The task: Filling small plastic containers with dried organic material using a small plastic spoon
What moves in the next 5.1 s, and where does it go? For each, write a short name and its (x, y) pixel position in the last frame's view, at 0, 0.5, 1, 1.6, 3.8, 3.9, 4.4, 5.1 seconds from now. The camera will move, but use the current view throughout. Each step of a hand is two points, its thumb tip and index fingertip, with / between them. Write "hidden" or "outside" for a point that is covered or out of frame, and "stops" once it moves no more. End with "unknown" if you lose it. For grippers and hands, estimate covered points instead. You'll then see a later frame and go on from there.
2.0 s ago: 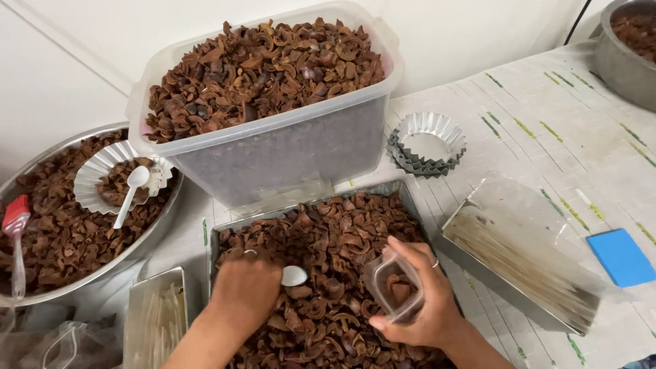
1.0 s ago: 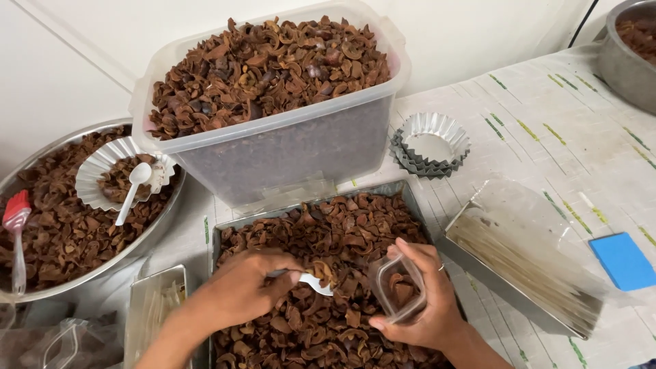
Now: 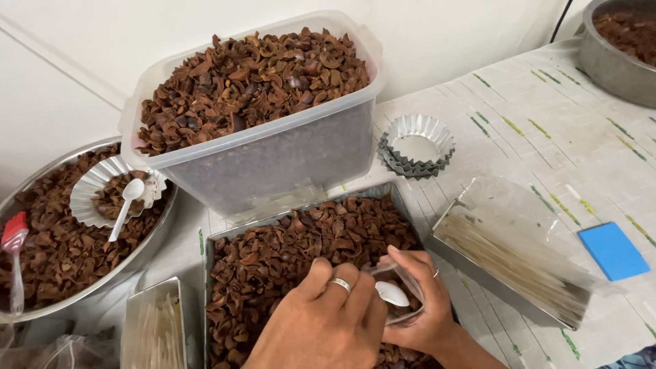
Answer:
white plastic spoon: (388, 293) (310, 273) (321, 287) (325, 287) (278, 292) stops
small clear plastic container: (396, 292) (410, 286) (407, 288) (401, 288) (403, 284) (404, 285) (400, 281) (399, 283)
flat clear plastic bag: hidden hidden hidden hidden (198, 274) (206, 244) (284, 196) (273, 200)
left hand: (387, 302)/(364, 296) (288, 287)/(288, 280) (313, 295)/(315, 292) (316, 295)/(317, 290) (172, 287)/(183, 259) (203, 253)/(209, 227) (277, 192)/(267, 184) (262, 264)/(248, 266)
right hand: (366, 307)/(393, 252) (381, 305)/(415, 244) (378, 310)/(410, 243) (375, 319)/(408, 247) (376, 312)/(412, 244) (376, 310)/(412, 242) (370, 311)/(407, 240) (371, 323)/(405, 238)

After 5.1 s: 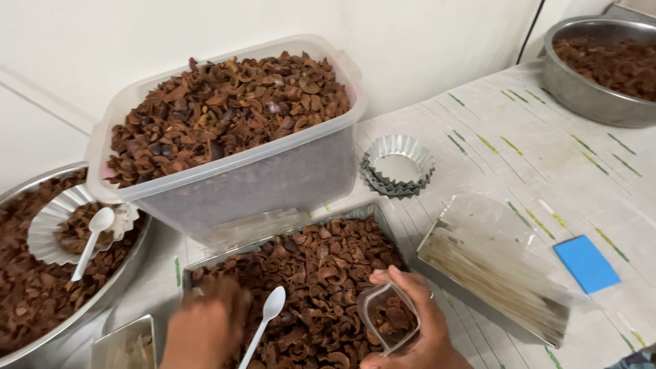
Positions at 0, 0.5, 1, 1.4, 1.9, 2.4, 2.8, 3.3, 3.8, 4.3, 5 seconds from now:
white plastic spoon: (263, 323) (272, 316) (279, 300) (289, 252) (314, 272) (298, 286) (316, 268) (372, 280) (385, 282) (282, 281) (296, 282)
small clear plastic container: (390, 317) (385, 320) (381, 288) (377, 295) (368, 263) (372, 269) (355, 272) (382, 279) (390, 291) (377, 285) (380, 276)
left hand: (246, 296)/(231, 299) (266, 336)/(254, 330) (247, 334)/(258, 316) (258, 276)/(274, 252) (307, 282)/(326, 270) (275, 290)/(296, 284) (279, 278)/(289, 274) (357, 301)/(346, 284) (362, 314)/(355, 287) (265, 300)/(268, 290) (278, 290)/(291, 282)
right hand: (363, 361)/(393, 268) (361, 368)/(387, 278) (358, 329)/(387, 244) (352, 333)/(381, 256) (347, 293)/(368, 225) (351, 294)/(372, 231) (335, 304)/(358, 234) (353, 298)/(380, 241) (364, 308)/(395, 248) (354, 308)/(394, 239) (356, 304)/(384, 236)

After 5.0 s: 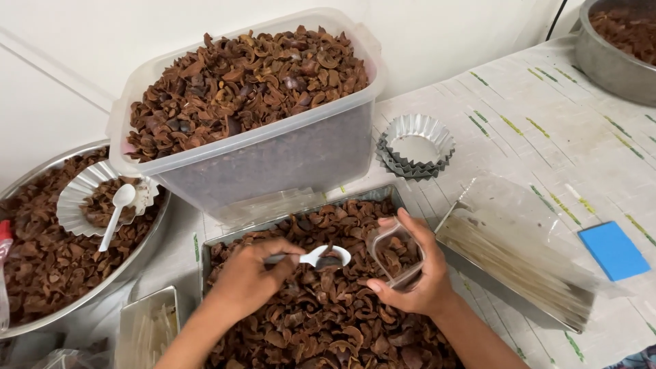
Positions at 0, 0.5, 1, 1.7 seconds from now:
white plastic spoon: (312, 257) (376, 240) (393, 259) (394, 278)
small clear plastic container: (397, 254) (391, 262) (401, 272) (401, 278)
left hand: (294, 266)/(306, 258) (361, 256)/(351, 246) (383, 287)/(368, 272) (387, 298)/(364, 298)
right hand: (371, 282)/(402, 214) (363, 290)/(398, 217) (376, 284)/(403, 225) (374, 293)/(408, 231)

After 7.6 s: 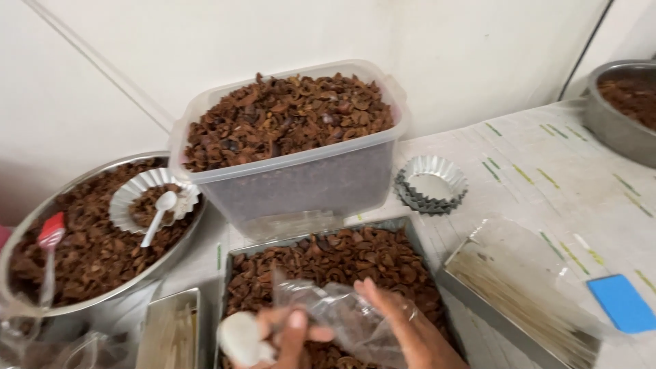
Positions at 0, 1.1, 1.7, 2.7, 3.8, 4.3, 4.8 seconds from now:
white plastic spoon: (244, 340) (317, 315) (359, 318) (337, 302) (376, 306) (449, 299) (301, 325)
small clear plastic bag: (343, 318) (380, 316) (419, 338) (413, 322) (432, 324) (454, 325) (443, 328)
left hand: (302, 308)/(306, 314) (342, 315)/(352, 316) (392, 350)/(391, 333) (325, 306)/(325, 315) (344, 303)/(346, 312) (421, 313)/(418, 313) (280, 324)/(275, 324)
right hand: outside/(372, 278) (426, 336)/(390, 313) outside/(419, 278) outside/(436, 271) (419, 350)/(464, 266) (422, 348)/(469, 263) (420, 346)/(468, 271)

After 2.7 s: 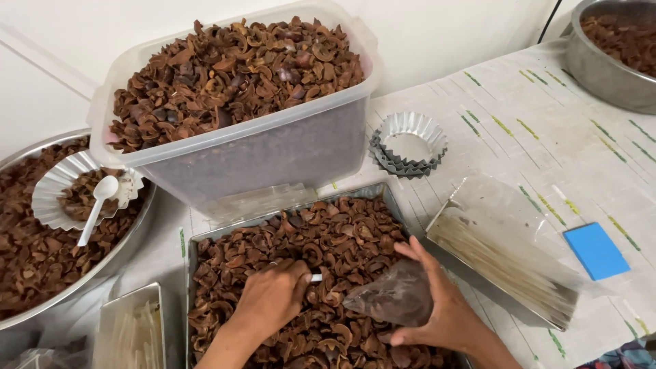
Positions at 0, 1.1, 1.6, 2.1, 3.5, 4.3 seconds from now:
white plastic spoon: (314, 278) (351, 286) (430, 278) (277, 305) (404, 277) (297, 278)
small clear plastic bag: (393, 294) (412, 294) (434, 295) (423, 298) (413, 297) (409, 292)
left hand: (301, 283)/(302, 292) (316, 287)/(319, 295) (399, 297)/(395, 296) (254, 308)/(248, 308) (370, 276)/(367, 289) (296, 287)/(304, 280)
right hand: (391, 342)/(415, 239) (399, 322)/(444, 231) (402, 321)/(449, 230) (400, 317)/(448, 237) (405, 321)/(440, 235) (403, 313)/(426, 239)

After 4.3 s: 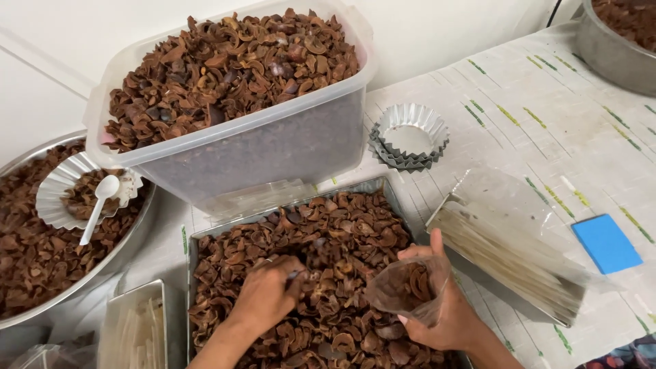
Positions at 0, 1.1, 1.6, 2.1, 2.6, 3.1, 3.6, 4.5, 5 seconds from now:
white plastic spoon: (297, 275) (331, 258) (290, 298) (302, 290) (338, 280) (255, 288) (292, 294) (336, 284) (266, 285)
small clear plastic bag: (409, 289) (399, 288) (400, 286) (400, 290) (395, 292) (396, 292) (400, 290) (398, 291) (403, 294)
left hand: (296, 284)/(305, 277) (318, 279)/(299, 276) (285, 304)/(287, 305) (290, 294)/(294, 297) (315, 284)/(314, 292) (237, 298)/(220, 312) (293, 297)/(285, 305) (320, 290)/(311, 297) (244, 298)/(241, 286)

